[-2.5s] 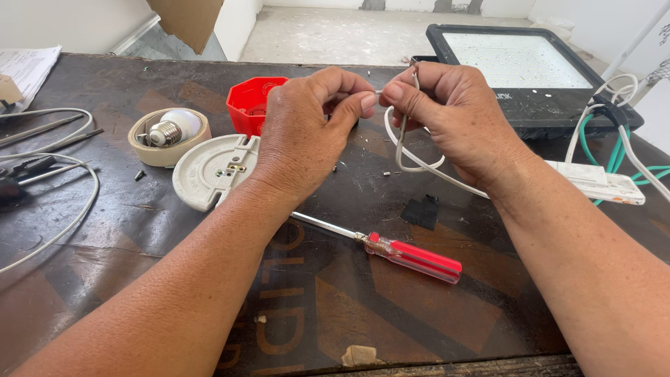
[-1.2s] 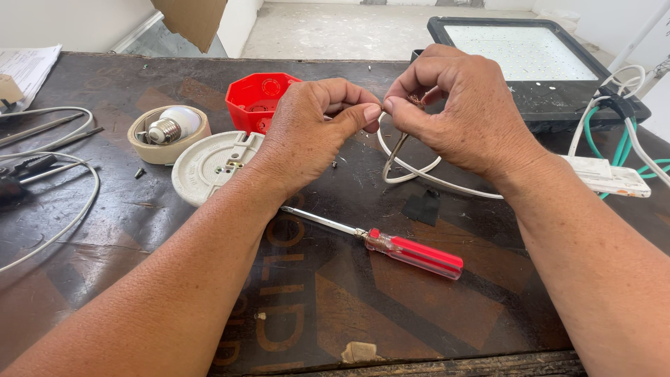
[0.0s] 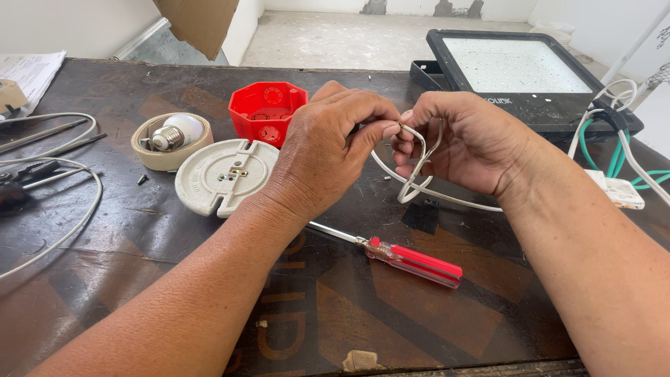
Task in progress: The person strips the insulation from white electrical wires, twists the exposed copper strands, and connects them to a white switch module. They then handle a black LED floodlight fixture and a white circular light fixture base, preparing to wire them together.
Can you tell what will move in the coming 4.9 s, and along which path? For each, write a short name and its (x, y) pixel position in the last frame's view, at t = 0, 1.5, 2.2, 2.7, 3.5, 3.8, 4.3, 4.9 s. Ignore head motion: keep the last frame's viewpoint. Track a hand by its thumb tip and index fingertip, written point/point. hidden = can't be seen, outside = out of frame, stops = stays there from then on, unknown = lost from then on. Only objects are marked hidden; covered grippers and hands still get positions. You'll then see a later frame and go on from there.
white electrical wire: (417, 186) (410, 167) (405, 122) (414, 169) (392, 181) (395, 183) (413, 175) (406, 182)
left hand: (395, 128)/(390, 124) (363, 101)/(361, 109) (354, 105)/(352, 124) (347, 91)/(349, 115) (363, 122)/(356, 141) (365, 130)/(359, 145) (379, 119)/(375, 132) (401, 154)/(398, 144)
right hand: (407, 116)/(404, 131) (373, 102)/(379, 108) (371, 116)/(379, 119) (373, 113)/(379, 119) (367, 138)/(374, 132) (374, 139)/(381, 139) (389, 131)/(400, 125) (410, 140)/(413, 152)

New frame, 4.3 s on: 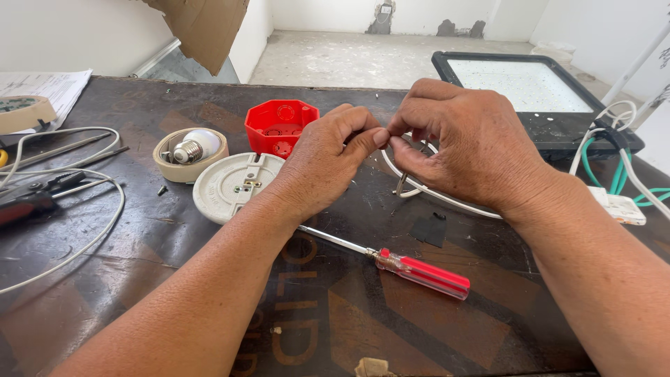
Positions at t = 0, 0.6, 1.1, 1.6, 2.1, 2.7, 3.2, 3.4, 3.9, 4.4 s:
white electrical wire: (417, 186) (410, 193) (411, 193) (423, 187) (416, 192) (401, 170) (397, 183) (400, 187) (397, 187) (403, 185)
left hand: (385, 134)/(381, 146) (406, 167)/(403, 157) (381, 165)/(369, 166) (338, 168)/(338, 172) (329, 157)/(342, 156) (376, 113)/(388, 122) (374, 104)/(382, 127) (378, 111)/(388, 136) (394, 138)/(374, 131) (367, 124)/(367, 129)
right hand: (395, 145)/(405, 139) (414, 154)/(417, 165) (420, 142)/(425, 153) (400, 144)/(403, 152) (386, 137)/(389, 145) (388, 103)/(386, 109) (433, 58)/(387, 112) (397, 106)/(393, 120) (385, 120)/(393, 128) (383, 120)/(386, 125)

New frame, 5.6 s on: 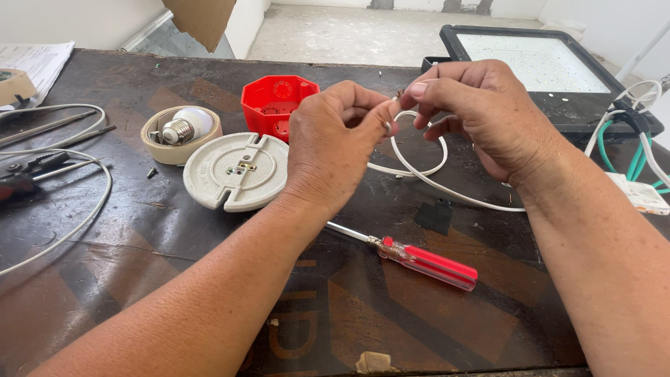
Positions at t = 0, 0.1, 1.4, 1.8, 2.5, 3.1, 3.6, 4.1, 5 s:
white electrical wire: (415, 172) (414, 172) (411, 174) (413, 174) (418, 180) (423, 178) (422, 184) (429, 186) (429, 186)
left hand: (393, 107)/(384, 113) (397, 109)/(388, 115) (399, 107)/(389, 112) (395, 118)/(384, 123) (386, 108)/(384, 118) (408, 124)/(403, 136) (409, 120)/(407, 132) (288, 49)/(303, 25) (512, 99)/(510, 56)
right hand: (418, 92)/(411, 105) (413, 95)/(411, 110) (422, 67)/(422, 113) (401, 103)/(403, 112) (414, 96)/(409, 81) (420, 122)/(423, 126) (425, 105)/(427, 104) (395, 114)/(385, 86) (590, 159)/(585, 142)

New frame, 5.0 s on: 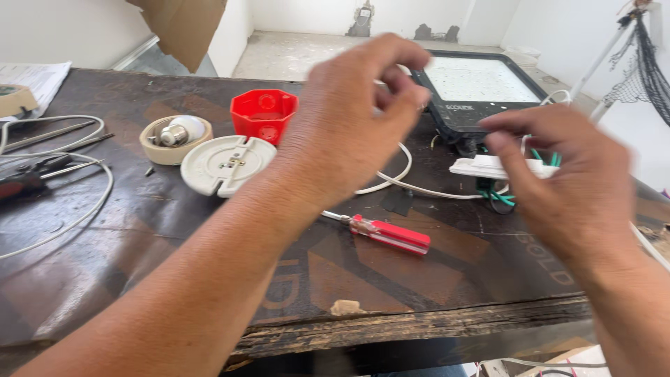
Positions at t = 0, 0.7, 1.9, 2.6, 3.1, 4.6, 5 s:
white switch module with green wires: (497, 169) (518, 143) (493, 134) (489, 158) (490, 136) (497, 145) (477, 149)
left hand: (423, 95)/(423, 68) (476, 147)/(477, 135) (471, 129)/(453, 151) (469, 134)/(450, 162) (466, 108)/(475, 134) (475, 120)/(481, 158) (448, 122)/(470, 149)
right hand: (494, 141)/(491, 129) (540, 140)/(540, 141) (483, 170)/(507, 156) (488, 161)/(506, 168) (489, 162)/(497, 155) (499, 156)/(503, 164) (567, 135)/(567, 129)

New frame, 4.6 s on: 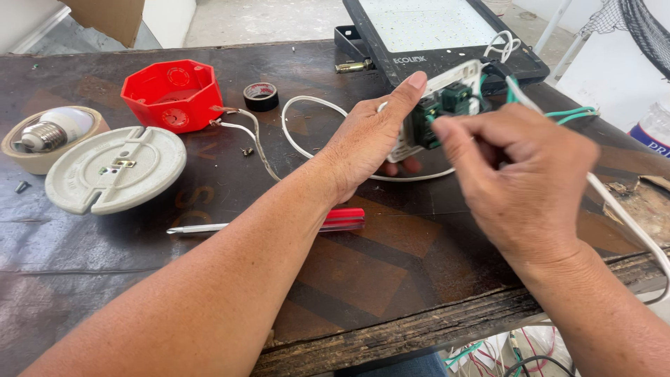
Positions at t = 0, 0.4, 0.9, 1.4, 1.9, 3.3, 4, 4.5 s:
white switch module with green wires: (440, 107) (423, 113) (440, 105) (429, 128) (440, 140) (425, 114) (425, 135) (439, 130)
black LED floodlight: (440, 31) (440, 31) (440, 31) (440, 31) (440, 31) (440, 31) (401, 26) outside
left hand: (415, 75)/(434, 123) (388, 81)/(422, 112) (425, 94)/(432, 84) (407, 99)/(410, 115) (424, 111)/(419, 114) (401, 94)/(377, 100) (389, 100)/(387, 115) (397, 115)/(394, 126)
right hand: (447, 121)/(454, 130) (532, 84)/(532, 75) (514, 81)/(503, 93) (459, 120)/(483, 82) (466, 115)/(470, 113) (443, 54)/(457, 52) (394, 97)/(426, 66) (456, 1)/outside

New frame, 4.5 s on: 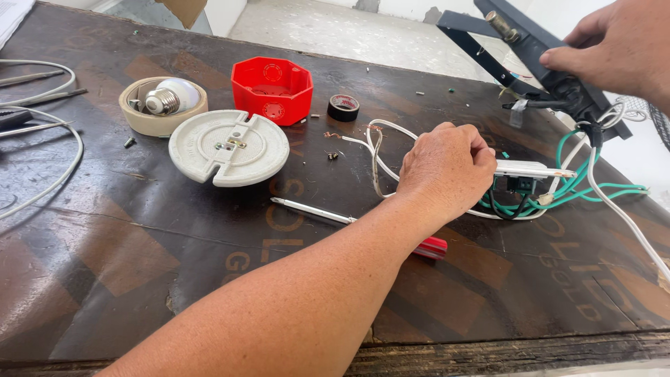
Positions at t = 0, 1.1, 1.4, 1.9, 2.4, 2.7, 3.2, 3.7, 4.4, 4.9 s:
white switch module with green wires: (520, 173) (516, 170) (527, 160) (528, 168) stops
black LED floodlight: (550, 58) (526, 72) (492, 79) (500, 100) (498, 103) (509, 76) (536, 50) (567, 41) (612, 75) (624, 123)
left hand: (489, 152)/(479, 160) (484, 153)/(475, 160) (489, 131)/(486, 137) (457, 66)/(445, 68) (449, 96)/(434, 93) (443, 81)/(442, 78) (471, 53)/(456, 38) (483, 72)/(474, 57) (504, 117)/(497, 97) (479, 116)/(496, 130)
right hand: (545, 61)/(568, 44) (524, 79)/(546, 63) (477, 121)/(500, 108) (552, 110)/(558, 127) (557, 115)/(556, 123) (583, 86)/(586, 89) (570, 128)/(572, 108) outside outside outside

